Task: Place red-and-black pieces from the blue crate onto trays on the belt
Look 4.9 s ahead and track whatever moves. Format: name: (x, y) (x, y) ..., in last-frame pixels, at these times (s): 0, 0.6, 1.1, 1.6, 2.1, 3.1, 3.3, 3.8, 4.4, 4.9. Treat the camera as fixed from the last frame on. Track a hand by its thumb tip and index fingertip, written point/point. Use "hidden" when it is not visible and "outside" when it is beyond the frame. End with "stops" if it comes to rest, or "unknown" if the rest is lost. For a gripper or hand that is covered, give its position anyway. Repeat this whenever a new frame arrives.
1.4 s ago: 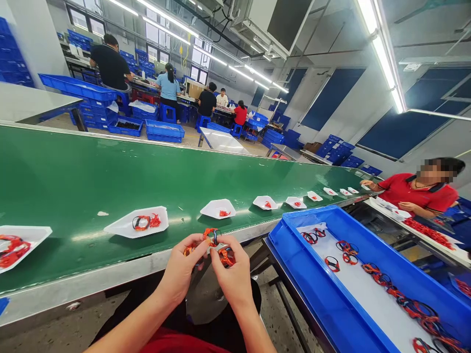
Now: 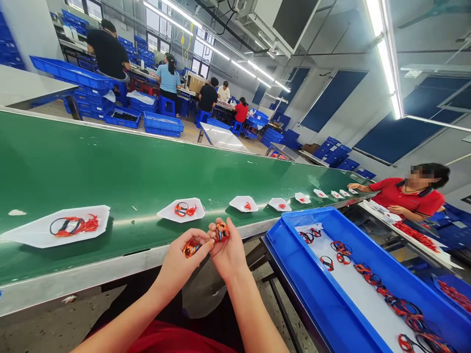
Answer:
red-and-black ring piece: (221, 230) (220, 239) (215, 236) (211, 210) (171, 212) stops
red-and-black ring piece: hidden hidden hidden (188, 247) (201, 242) (209, 239) (210, 237) (206, 235) (208, 214) (208, 214)
red-and-black ring piece: (190, 249) (196, 251) (195, 258) (182, 258) (189, 261) (191, 264) (190, 263) (188, 260) (184, 250) (192, 249)
left hand: (212, 242)/(209, 239) (216, 248)/(216, 250) (208, 237)/(209, 245) (184, 223)/(197, 231) (196, 229)/(208, 234) (204, 236)/(213, 241) (202, 240)/(212, 231) (203, 246)/(205, 224) (177, 221)/(197, 219) (166, 222)/(195, 220)
right hand: (227, 218)/(219, 221) (226, 229)/(217, 225) (225, 234)/(215, 231) (219, 211)/(221, 203) (210, 238)/(203, 240) (221, 243)/(214, 236) (220, 243)/(216, 232) (209, 248)/(221, 224) (194, 252)/(192, 241) (198, 261)/(195, 256)

